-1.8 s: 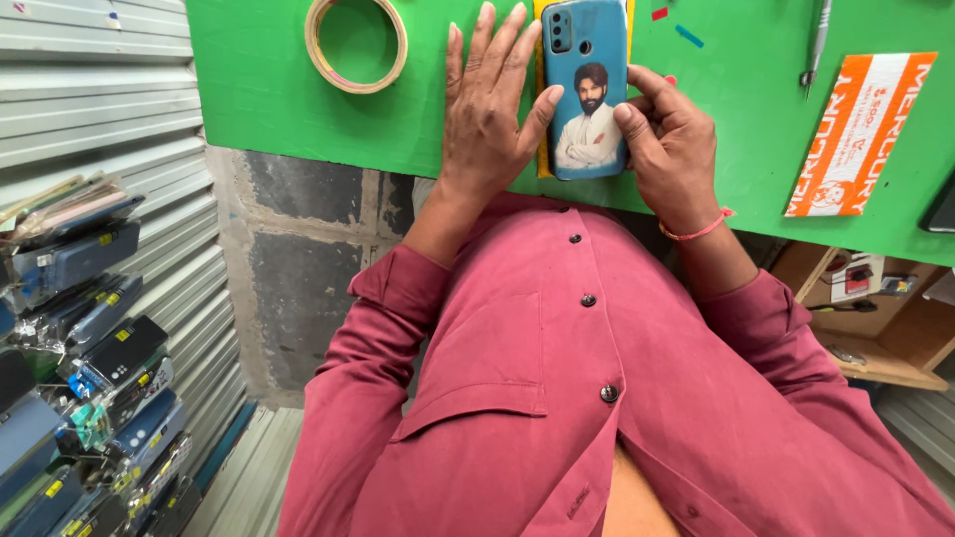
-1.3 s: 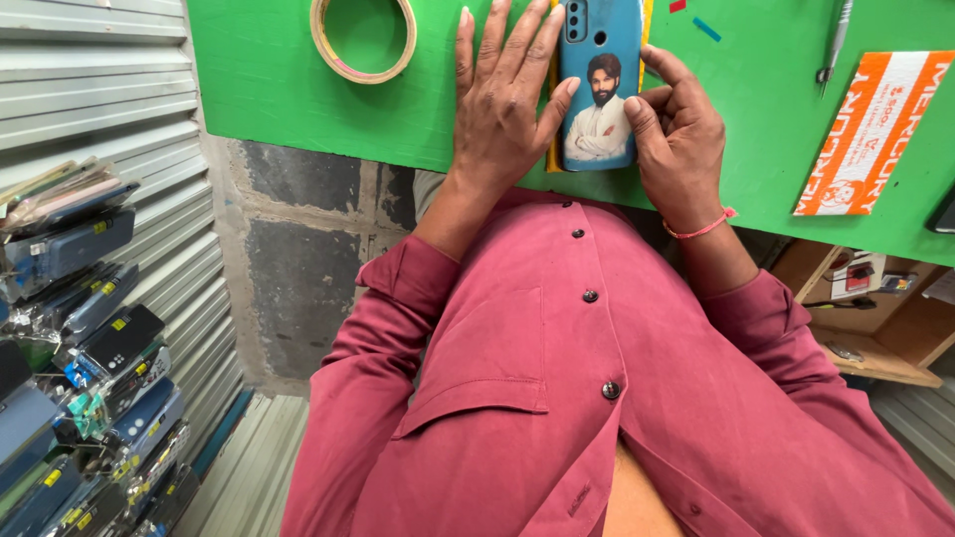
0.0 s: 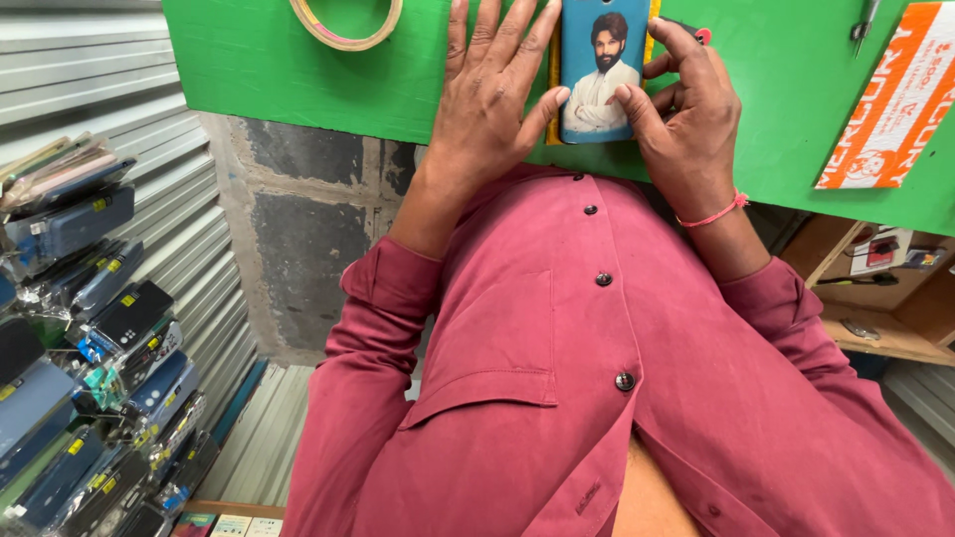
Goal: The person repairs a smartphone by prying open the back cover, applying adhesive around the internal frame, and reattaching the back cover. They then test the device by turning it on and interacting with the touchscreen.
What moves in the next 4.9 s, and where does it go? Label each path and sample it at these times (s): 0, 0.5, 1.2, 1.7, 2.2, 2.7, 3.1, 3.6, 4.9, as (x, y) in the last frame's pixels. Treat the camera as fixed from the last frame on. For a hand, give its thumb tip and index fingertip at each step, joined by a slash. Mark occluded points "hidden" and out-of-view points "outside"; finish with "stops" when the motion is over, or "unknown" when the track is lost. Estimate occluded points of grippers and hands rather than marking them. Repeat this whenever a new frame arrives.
blue smartphone with portrait on back: (601, 49) (602, 53) (594, 53) (596, 52) (604, 47) (649, 82) (644, 95) (631, 133) (595, 41)
yellow Meetoo packet: (557, 63) (557, 63) (557, 63) (557, 63) (557, 63) outside (747, 44) (729, 62) (693, 29)
left hand: (563, 88)/outside (566, 100)/(554, 4) (572, 83)/outside (571, 87)/outside (555, 9)/outside (615, 65)/outside (645, 93)/(639, 36) (638, 88)/(626, 56) (572, 36)/(578, 13)
right hand: (618, 88)/(656, 29) (610, 100)/(653, 38) (614, 50)/outside (609, 54)/outside (609, 97)/(640, 5) (701, 41)/outside (670, 84)/(687, 43) (701, 67)/(669, 52) (654, 96)/(627, 86)

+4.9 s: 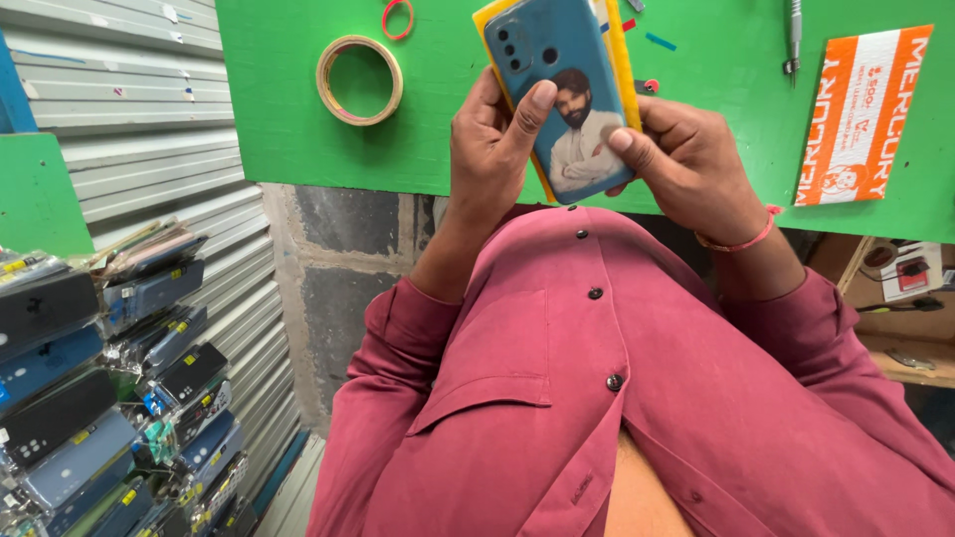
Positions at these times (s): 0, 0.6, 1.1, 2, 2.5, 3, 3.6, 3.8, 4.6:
blue smartphone with portrait on back: (564, 92) (595, 70) (565, 108) (613, 95) (611, 165) (575, 131) (577, 119) (574, 120) (561, 139)
yellow Meetoo packet: (618, 72) (644, 62) (606, 90) (538, 80) (506, 17) stops
left hand: (543, 90)/(548, 74) (577, 158)/(567, 84) (549, 123)/(549, 96) (494, 82)/(492, 69) (559, 163)/(572, 126) (546, 149)/(535, 105) (547, 153)/(531, 125) (532, 153)/(509, 122) (535, 162)/(537, 127)
right hand: (617, 129)/(598, 124) (641, 99)/(609, 105) (636, 108)/(621, 89) (631, 97)/(618, 93) (602, 129)/(558, 166) (593, 150)/(579, 104) (612, 159)/(614, 91) (639, 137)/(644, 93) (613, 156)/(608, 113)

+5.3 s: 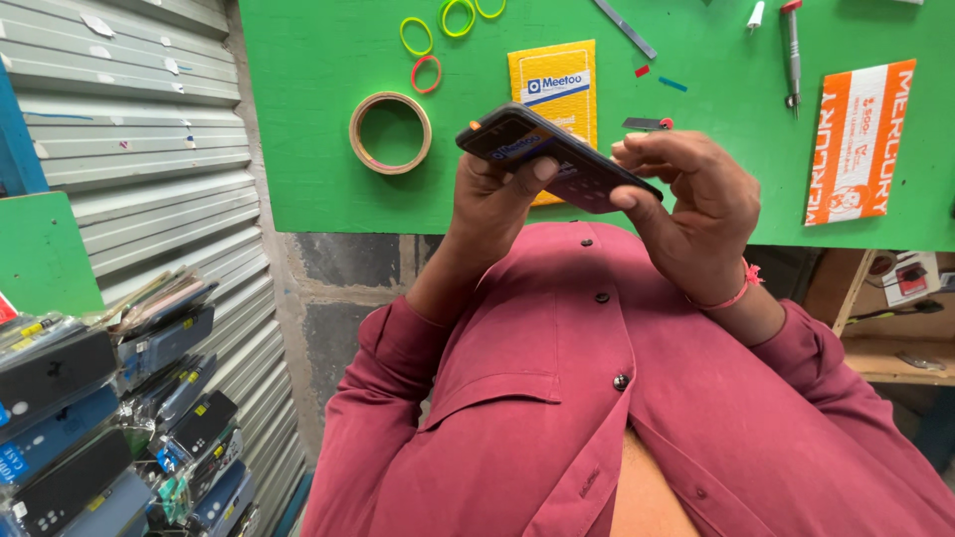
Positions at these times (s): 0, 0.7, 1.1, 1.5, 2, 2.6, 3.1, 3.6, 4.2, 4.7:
left hand: (548, 167)/(549, 136) (556, 167)/(559, 141) (558, 167)/(564, 143) stops
right hand: (609, 188)/(631, 145) (599, 174)/(600, 148) (598, 174)/(603, 148) (598, 175)/(604, 147) (602, 172)/(603, 148) (605, 165)/(602, 147) (607, 166)/(603, 149) (606, 167)/(603, 148) (605, 166)/(603, 149) (600, 173)/(602, 147)

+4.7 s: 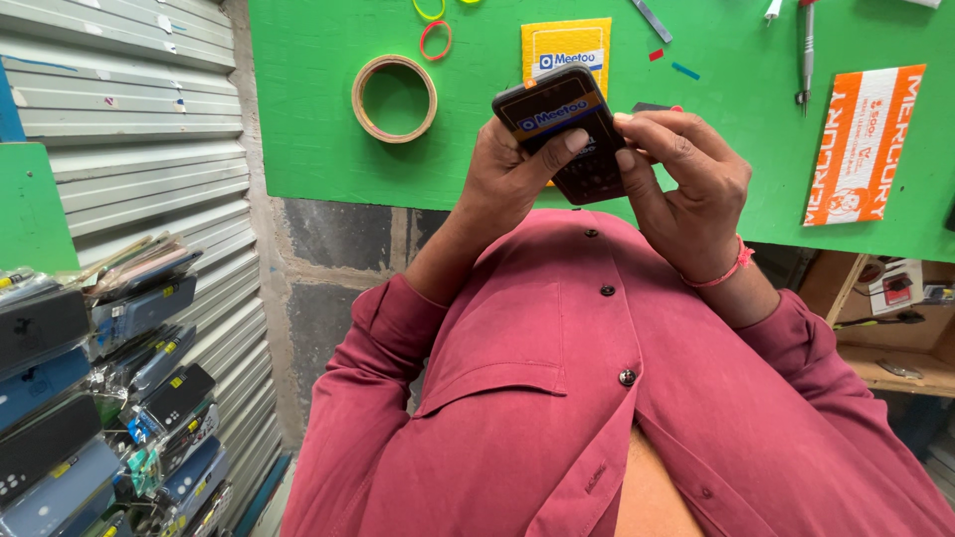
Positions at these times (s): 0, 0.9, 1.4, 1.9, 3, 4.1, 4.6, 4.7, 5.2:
blue smartphone with portrait on back: (569, 134) (566, 130) (570, 123) (588, 130) stops
left hand: (577, 138)/(587, 113) (572, 129)/(573, 95) (567, 111)/(565, 77) (591, 113)/(589, 70) stops
right hand: (618, 147)/(623, 117) (606, 148)/(613, 108) (657, 121)/(615, 133) (645, 129)/(572, 127) stops

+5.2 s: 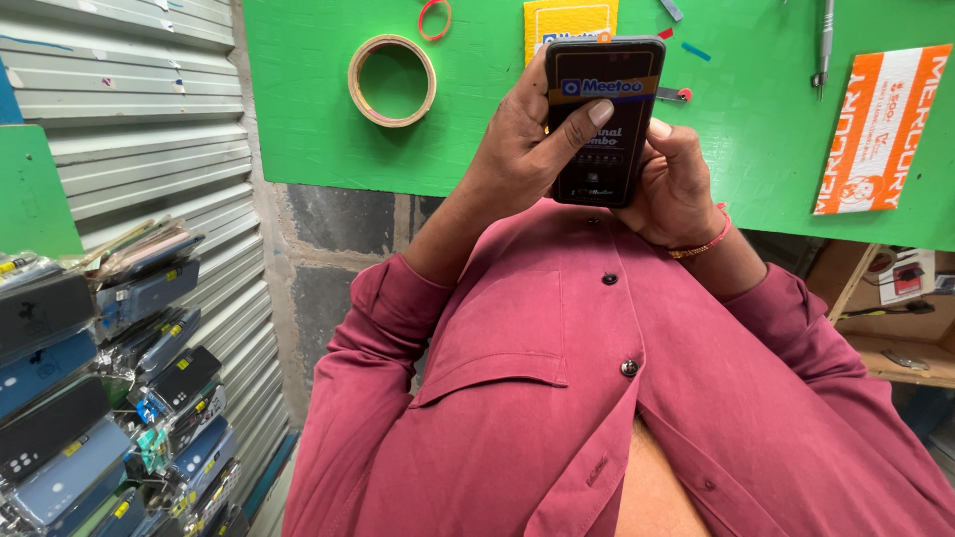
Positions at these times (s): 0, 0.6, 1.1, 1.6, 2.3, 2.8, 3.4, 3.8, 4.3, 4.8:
blue smartphone with portrait on back: (600, 122) (602, 122) (601, 120) (598, 120) (597, 121) (598, 122) (597, 121) (595, 120) (594, 119) (586, 103)
right hand: (657, 120)/(588, 115) (660, 119)/(587, 116) (659, 116)/(583, 118) (658, 117)/(585, 114) (655, 118)/(583, 115) (653, 118)/(584, 117) (653, 118)/(578, 120) (653, 117)/(580, 117) (650, 118)/(579, 117) (628, 122)/(588, 110)

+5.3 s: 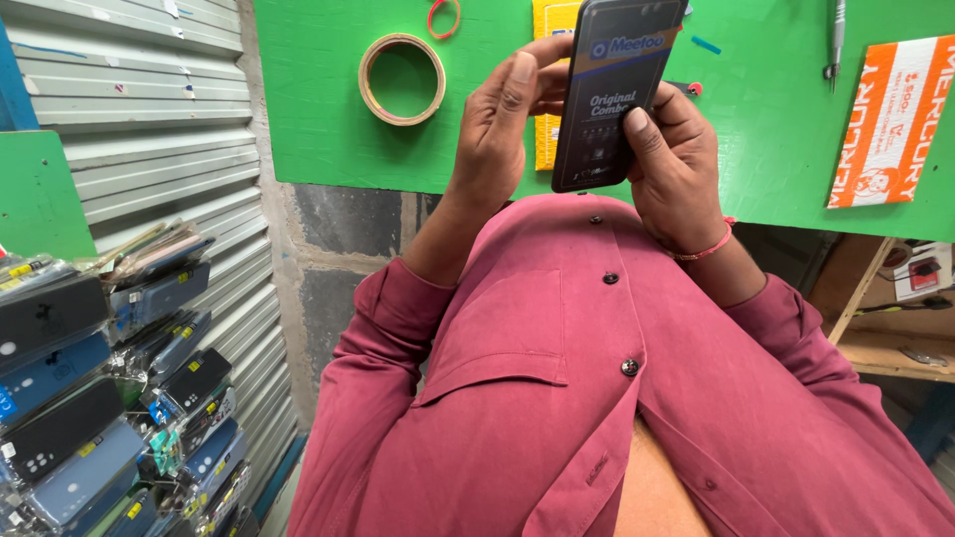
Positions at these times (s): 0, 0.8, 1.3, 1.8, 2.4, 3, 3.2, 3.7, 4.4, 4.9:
blue smartphone with portrait on back: (615, 92) (614, 92) (619, 98) (615, 114) (576, 100) (600, 107) (588, 113) stops
left hand: (526, 66)/(574, 37) (577, 102)/(592, 68) (585, 108)/(599, 76) (614, 124)/(608, 55) (571, 87)/outside (603, 94)/(559, 4) (591, 85)/outside (603, 86)/(590, 26) stops
right hand: (638, 112)/(619, 91) (632, 114)/(615, 92) (666, 90)/(693, 31) (671, 64)/(661, 48) (635, 126)/(637, 101) (665, 86)/(577, 82) (651, 98)/(573, 100) (637, 115)/(562, 118) stops

